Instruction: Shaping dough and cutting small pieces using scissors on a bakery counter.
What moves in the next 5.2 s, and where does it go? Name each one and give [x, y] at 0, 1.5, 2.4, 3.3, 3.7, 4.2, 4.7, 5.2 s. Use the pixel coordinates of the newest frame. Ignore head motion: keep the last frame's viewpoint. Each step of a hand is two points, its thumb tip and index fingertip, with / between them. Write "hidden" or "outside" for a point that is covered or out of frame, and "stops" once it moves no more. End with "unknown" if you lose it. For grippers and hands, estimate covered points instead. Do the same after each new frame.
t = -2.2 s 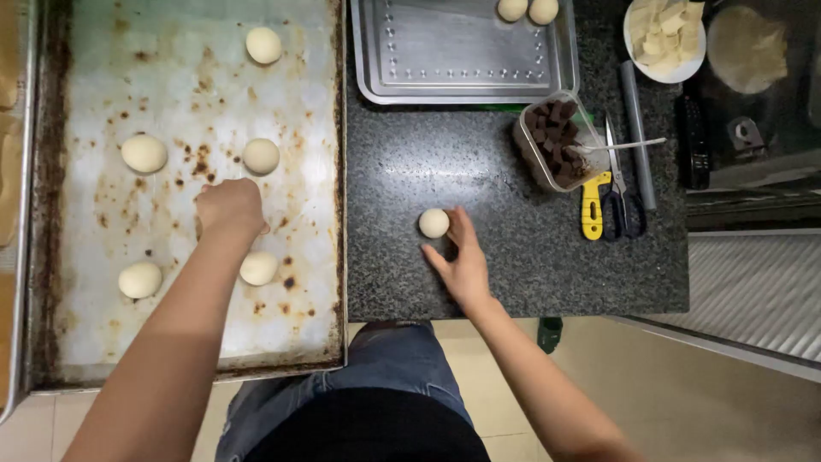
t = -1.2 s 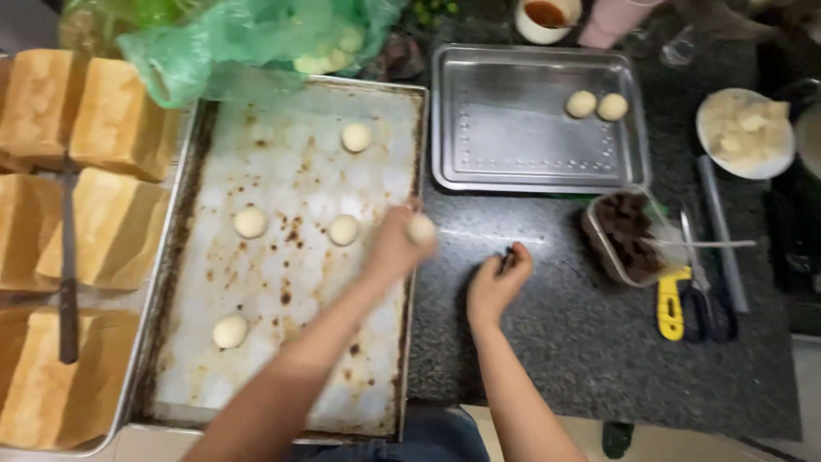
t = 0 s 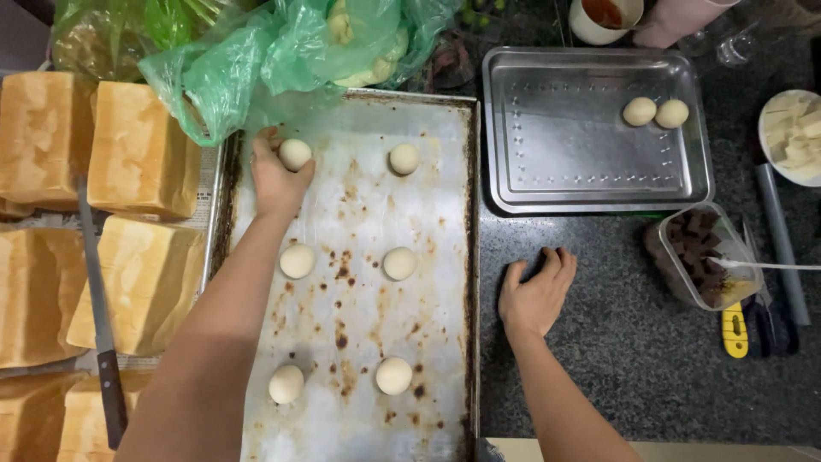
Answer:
round dough ball: [295, 154] hidden hidden [348, 159] stops
round dough ball: [639, 112] [639, 112] [655, 224] [622, 308] [628, 306] [621, 296] [599, 282] [611, 292]
dark-handled scissors: [762, 295] [762, 295] [793, 308] [652, 377] [654, 376] [648, 369] [646, 369] [637, 370]
left hand: [313, 166]/[276, 133] [637, 147]/[640, 117] [672, 204]/[639, 211] [636, 316]/[601, 291] [641, 315]/[599, 292] [632, 302]/[590, 280] [595, 277]/[581, 273] [599, 286]/[590, 284]
right hand: [524, 264]/[547, 252] [766, 285]/[773, 286] [807, 335]/outside [677, 426]/[645, 387] [670, 416]/[649, 385] [655, 397]/[648, 386] [661, 398]/[642, 384] [652, 395]/[637, 383]

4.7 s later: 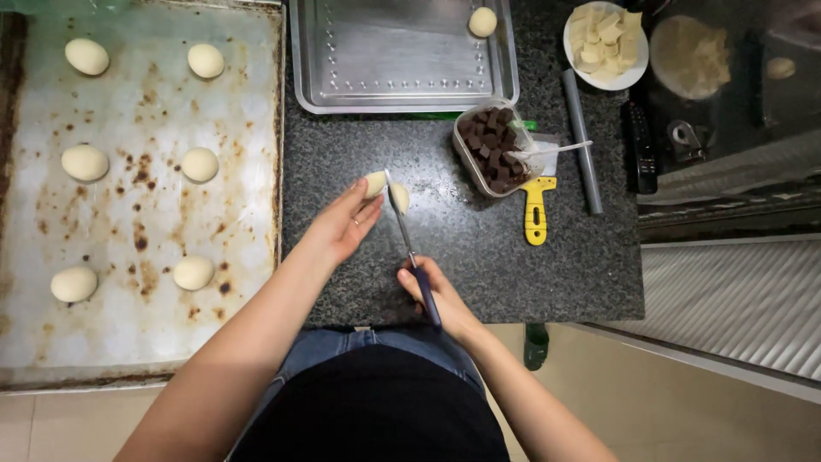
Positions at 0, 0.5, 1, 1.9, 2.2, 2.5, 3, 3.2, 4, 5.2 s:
round dough ball: [375, 186] [380, 192] [377, 194] [377, 191] [376, 192] [356, 196] hidden hidden hidden hidden
dark-handled scissors: [412, 259] [402, 260] [400, 260] [399, 259] [401, 260] [412, 259] [444, 254] [442, 250] [417, 253] [441, 233]
left hand: [364, 179]/[367, 181] [363, 184]/[368, 188] [362, 188]/[365, 192] [362, 187]/[363, 197] [360, 184]/[361, 194] [362, 192]/[352, 189] [395, 202]/[404, 183] [401, 207]/[400, 191] [392, 188]/[383, 179] [381, 156]/[389, 143]
right hand: [401, 274]/[403, 271] [393, 271]/[395, 269] [390, 272]/[393, 269] [389, 272]/[392, 268] [388, 273]/[394, 271] [399, 265]/[404, 264] [433, 260]/[434, 263] [433, 257]/[434, 260] [406, 261]/[410, 264] [435, 239]/[434, 243]

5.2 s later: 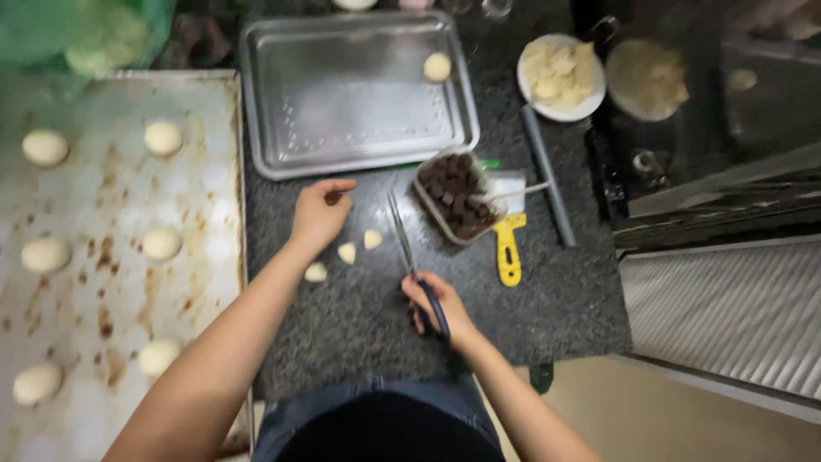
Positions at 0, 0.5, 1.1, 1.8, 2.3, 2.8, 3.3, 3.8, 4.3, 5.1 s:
round dough ball: [437, 67] [437, 67] [439, 107] [343, 272] [361, 285] [367, 289] hidden hidden hidden hidden
dark-handled scissors: [414, 275] [435, 262] [425, 265] [370, 356] [384, 378] [395, 383] [393, 379] [356, 368] [354, 359] [432, 305]
small dough piece: hidden hidden hidden hidden hidden hidden hidden [317, 287] [319, 283] [325, 305]
left hand: [347, 202]/[354, 188] [425, 82]/[422, 82] [439, 112]/[435, 110] [339, 277]/[333, 261] [358, 290]/[348, 272] [367, 294]/[356, 274] [329, 277]/[336, 278] [316, 276]/[331, 287] [315, 271]/[334, 286] [383, 298]/[395, 284]
right hand: [408, 283]/[408, 286] [428, 286]/[414, 284] [417, 287]/[404, 284] [365, 364]/[366, 347] [374, 380]/[381, 363] [383, 382]/[392, 376] [381, 375]/[387, 368] [346, 372]/[355, 362] [343, 362]/[353, 357] [426, 323]/[444, 303]

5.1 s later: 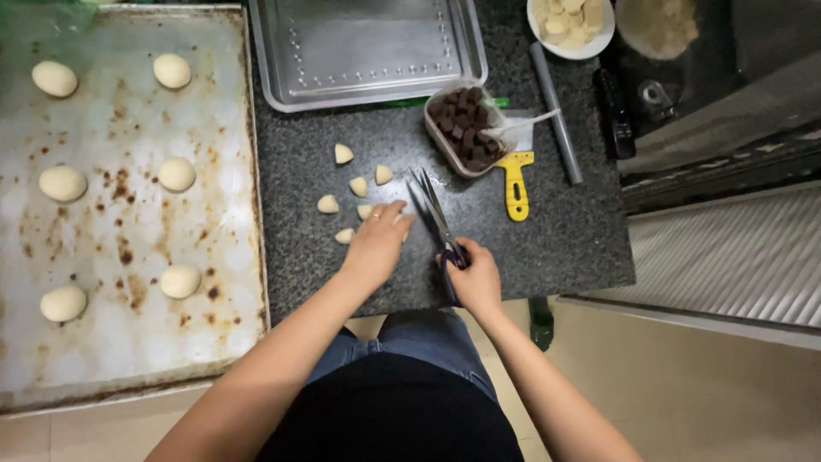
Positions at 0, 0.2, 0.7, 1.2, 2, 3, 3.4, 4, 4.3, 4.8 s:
dark-handled scissors: [446, 240] [454, 230] [499, 239] [536, 192] [516, 174] stops
half piece of dough: [402, 240] [404, 243] [433, 74] [410, 61] stops
small dough piece: [344, 236] [344, 236] [344, 236] [344, 236] [327, 235] hidden hidden hidden hidden hidden
left hand: [399, 235]/[411, 221] [399, 250]/[405, 236] [435, 78]/[423, 58] [322, 197]/[321, 172] [317, 287]/[292, 240] [308, 289]/[281, 242] [312, 286]/[289, 242] [313, 287]/[289, 241] [304, 283]/[290, 248] [312, 287]/[294, 249]
right hand: [439, 262]/[456, 245] [449, 254]/[463, 232] [499, 275]/[504, 245] [525, 208]/[539, 200] [324, 240]/[327, 232] [369, 261]/[350, 218] [377, 236]/[359, 198] [402, 269]/[376, 231] [376, 235]/[356, 196] [391, 263]/[369, 221]

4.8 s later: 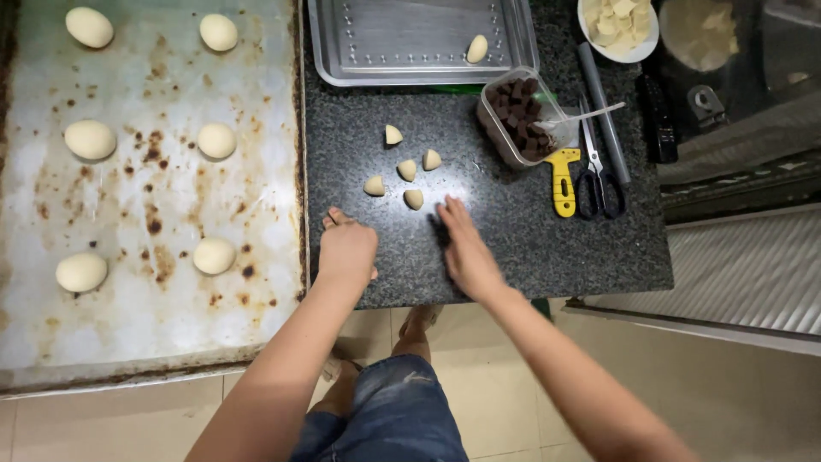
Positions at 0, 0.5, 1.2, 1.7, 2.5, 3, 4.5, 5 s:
small dough piece: hidden hidden hidden hidden hidden hidden [338, 231] [263, 249]
left hand: [368, 272]/[350, 232] [368, 270]/[353, 233] [368, 274]/[357, 239] [371, 273]/[357, 237] [371, 274]/[357, 238] [371, 274]/[357, 239] [344, 246]/[343, 224] [265, 265]/[268, 240]
right hand: [455, 250]/[440, 204] [473, 234]/[463, 194] [444, 237]/[436, 191] [457, 244]/[452, 200] [460, 234]/[458, 191] [464, 211]/[469, 171] [485, 232]/[489, 204] [483, 230]/[485, 202]

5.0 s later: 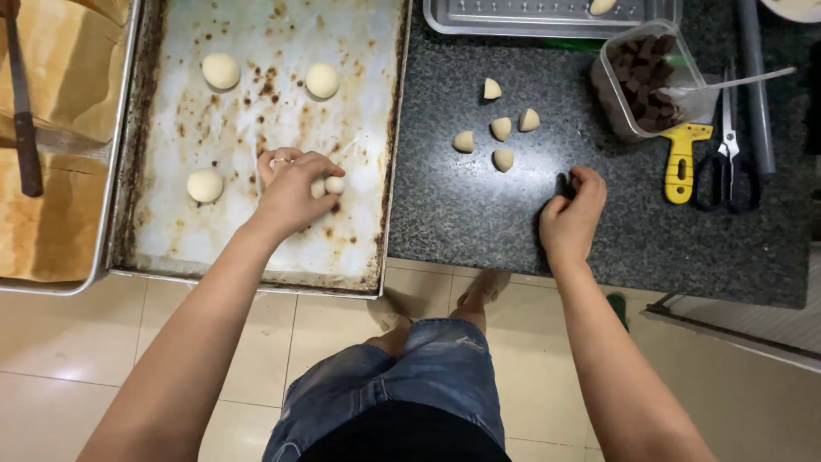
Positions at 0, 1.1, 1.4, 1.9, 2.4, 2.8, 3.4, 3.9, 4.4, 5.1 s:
left hand: [333, 200]/[339, 176] [337, 201]/[332, 183] [408, 197]/[416, 159] [461, 248]/[425, 147] stops
right hand: [564, 202]/[573, 170] [562, 204]/[569, 173] [495, 175]/[509, 153] [553, 185]/[567, 173] [553, 180]/[564, 123] [574, 187]/[578, 135] [528, 177]/[534, 120] [534, 218]/[525, 161] [561, 199]/[557, 146] [523, 207]/[525, 146]

